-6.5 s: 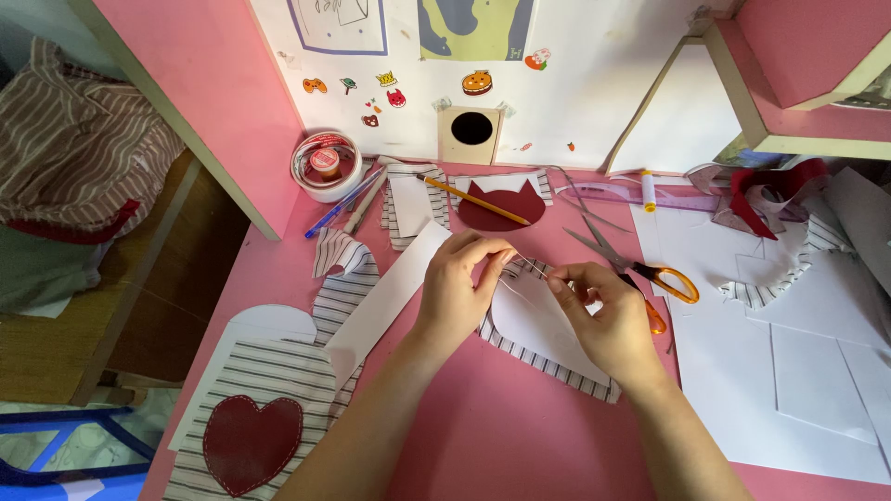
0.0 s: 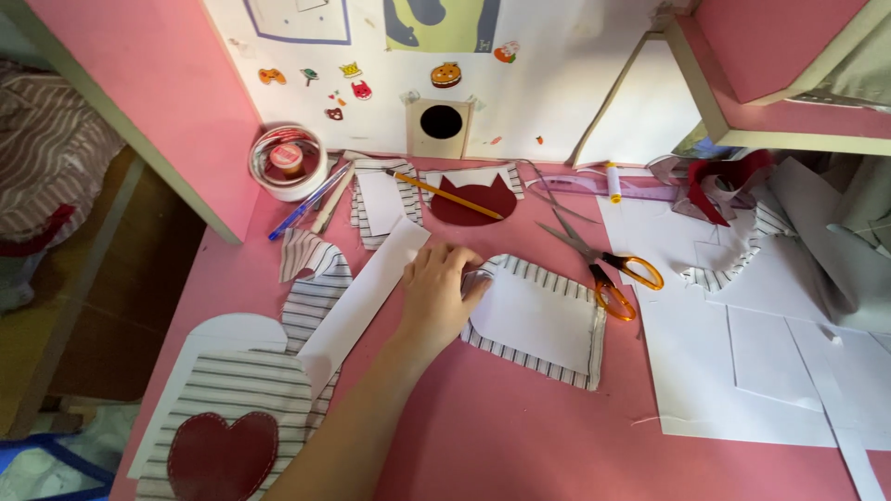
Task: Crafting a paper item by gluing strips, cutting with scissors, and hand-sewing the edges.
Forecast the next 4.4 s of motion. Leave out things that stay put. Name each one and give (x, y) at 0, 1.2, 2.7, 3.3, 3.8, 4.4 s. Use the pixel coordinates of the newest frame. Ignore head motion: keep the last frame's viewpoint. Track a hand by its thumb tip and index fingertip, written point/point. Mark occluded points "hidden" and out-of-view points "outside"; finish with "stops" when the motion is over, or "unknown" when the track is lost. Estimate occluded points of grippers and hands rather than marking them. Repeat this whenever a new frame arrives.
striped fabric panel with arched white paper backing: (535, 321) (477, 306) (483, 320) (486, 318) (489, 351) (491, 352)
left hand: (485, 284)/(475, 266) (479, 268)/(469, 253) (479, 278)/(469, 265) (494, 272)/(477, 261) (470, 243)/(486, 240) (481, 273)/(479, 268)
right hand: (786, 291)/(790, 248) (497, 273)/(541, 257) (506, 260)/(553, 274) (510, 257)/(566, 253) (494, 283)/(546, 264) (491, 287)/(539, 265)

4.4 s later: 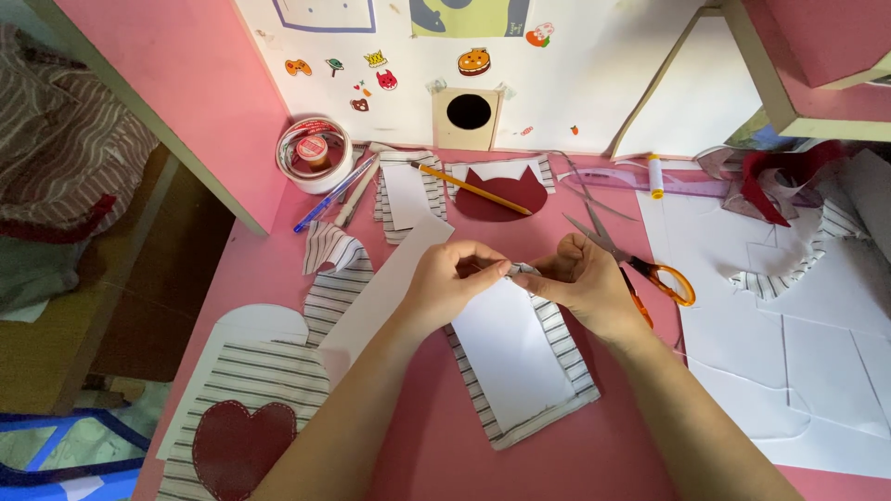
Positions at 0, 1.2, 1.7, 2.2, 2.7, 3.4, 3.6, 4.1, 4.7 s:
striped fabric panel with arched white paper backing: (515, 354) (515, 334) (514, 339) (515, 335) (514, 335) (514, 336) (516, 334) (507, 367) (495, 377)
sewing needle with white thread: (585, 244) (578, 248) (547, 260) (524, 261) (524, 261) (526, 259) (522, 256) (534, 269) outside
left hand: (507, 271)/(505, 264) (507, 256)/(501, 247) (511, 261)/(505, 251) (509, 259)/(508, 248) (510, 260)/(508, 252) (507, 261)/(513, 258) (505, 261)/(508, 252) (530, 299)/(522, 284) (530, 303)/(524, 297)
right hand: (517, 286)/(570, 263) (579, 240)/(563, 281) (561, 257)/(557, 251) (533, 277)/(530, 272) (536, 275)/(531, 274) (530, 270)/(526, 274) (525, 267)/(532, 271) (543, 276)/(543, 288) (859, 212)/(872, 219)

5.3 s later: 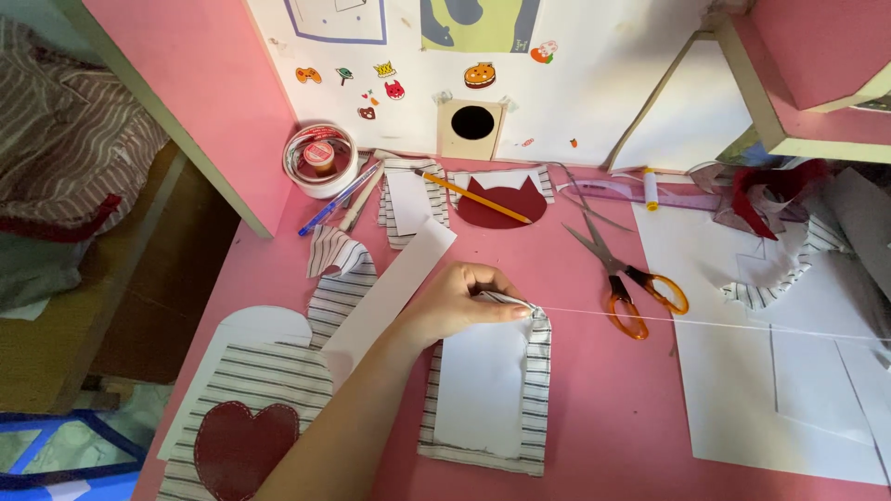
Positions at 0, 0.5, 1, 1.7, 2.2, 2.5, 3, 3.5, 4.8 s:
striped fabric panel with arched white paper backing: (486, 383) (488, 380) (491, 380) (499, 373) (502, 374) (501, 375) (495, 383) (502, 381) (507, 376)
sewing needle with white thread: (796, 238) (726, 248) (533, 311) (557, 287) (550, 297) (550, 306) (544, 310) (544, 305) (545, 300)

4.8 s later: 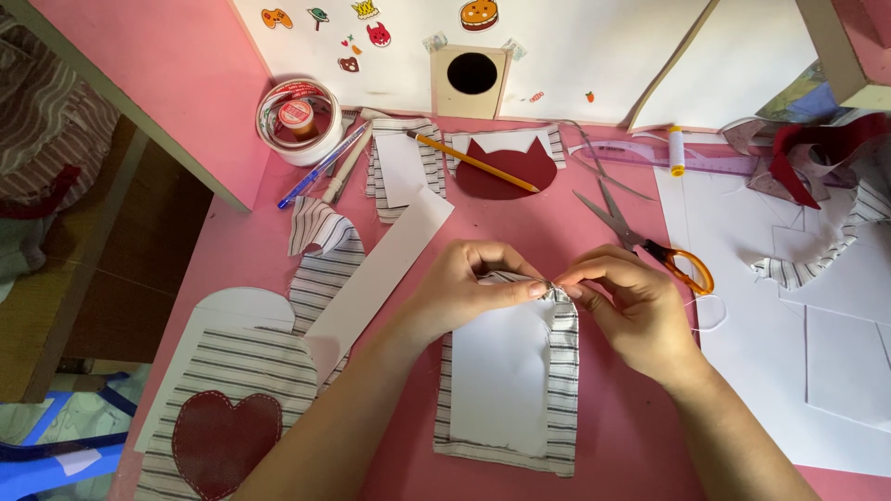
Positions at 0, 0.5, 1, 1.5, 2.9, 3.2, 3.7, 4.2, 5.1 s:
striped fabric panel with arched white paper backing: (508, 373) (506, 373) (500, 378) (503, 384) (514, 368) (513, 365) (502, 346) (508, 349) (515, 353)
sewing needle with white thread: (553, 285) (553, 284) (551, 287) (551, 291) (573, 266) hidden hidden hidden (620, 234)
left hand: (541, 297)/(541, 283) (540, 297)/(539, 283) (540, 298)/(538, 284) (542, 301)/(541, 290) (542, 290)/(542, 284) (540, 286)/(534, 285) (517, 266)/(515, 259) (527, 269)/(524, 262) (538, 275)/(533, 265)
right hand: (569, 286)/(561, 283) (568, 284)/(563, 283) (566, 285)/(562, 287) (561, 286)/(555, 290) (576, 277)/(580, 276) unknown

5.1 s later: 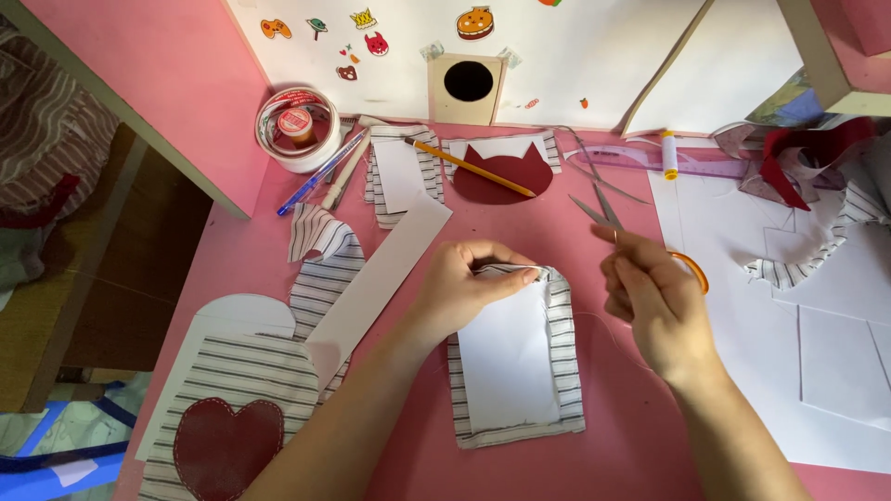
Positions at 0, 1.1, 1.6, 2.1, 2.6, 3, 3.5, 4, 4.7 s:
striped fabric panel with arched white paper backing: (514, 355) (520, 353) (525, 354) (504, 310) (522, 323) (515, 320) (504, 294) (525, 344) (517, 385)
sewing needle with white thread: (615, 237) (553, 281) (554, 280) (492, 220) (509, 222) (575, 300) (568, 300) (587, 283) (564, 295)
left hand: (535, 278)/(530, 267) (540, 280)/(544, 266) (535, 278)/(539, 269) (488, 232)/(487, 223) (514, 244)/(508, 230) (502, 235)/(495, 221) (482, 219)/(474, 212) (525, 256)/(521, 248) (554, 312)/(553, 299)
right hand: (625, 263)/(593, 237) (568, 295)/(561, 302) (565, 294)/(561, 293) (551, 328)/(537, 333) (616, 262)/(599, 234) (579, 313)/(563, 327) (587, 311)/(580, 302) (597, 268)/(578, 279) (571, 280)/(566, 279)

